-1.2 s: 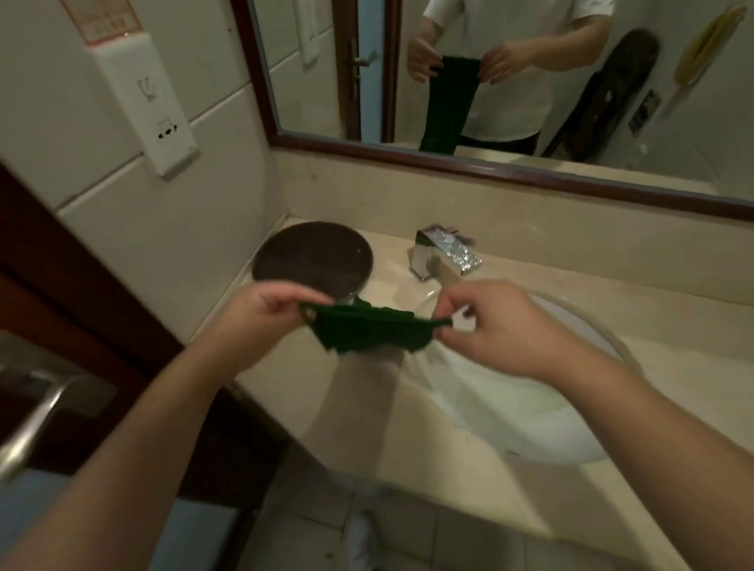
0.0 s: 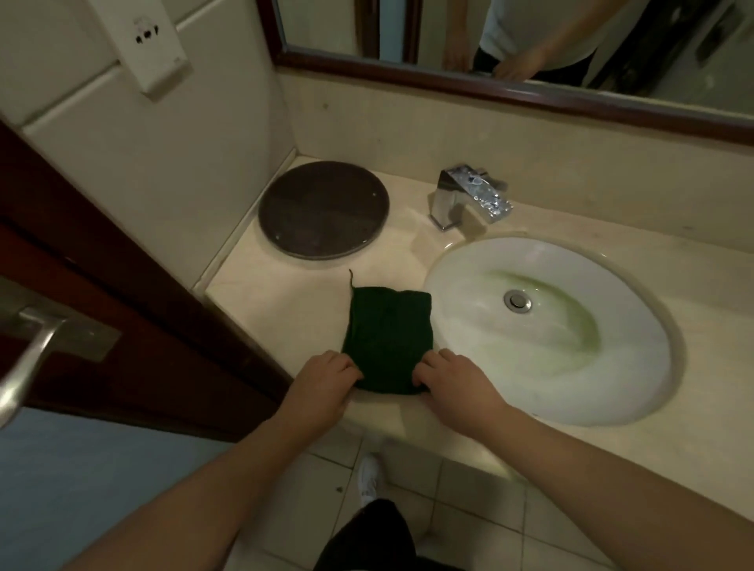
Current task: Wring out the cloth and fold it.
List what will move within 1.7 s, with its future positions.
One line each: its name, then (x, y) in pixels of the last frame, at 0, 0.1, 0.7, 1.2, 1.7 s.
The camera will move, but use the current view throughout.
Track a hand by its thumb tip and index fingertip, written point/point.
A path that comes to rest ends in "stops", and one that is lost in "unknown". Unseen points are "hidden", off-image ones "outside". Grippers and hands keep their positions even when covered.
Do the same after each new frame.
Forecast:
dark green cloth: (389, 338) (389, 345) (391, 330) (380, 295) (347, 225)
left hand: (345, 406)/(356, 388) (355, 388)/(359, 384) (370, 311)/(360, 292) (362, 304)/(357, 292) (327, 225)/(319, 221)
right hand: (420, 388)/(412, 375) (429, 379)/(421, 372) (407, 318)/(437, 313) (395, 272)/(403, 264) (353, 198)/(358, 190)

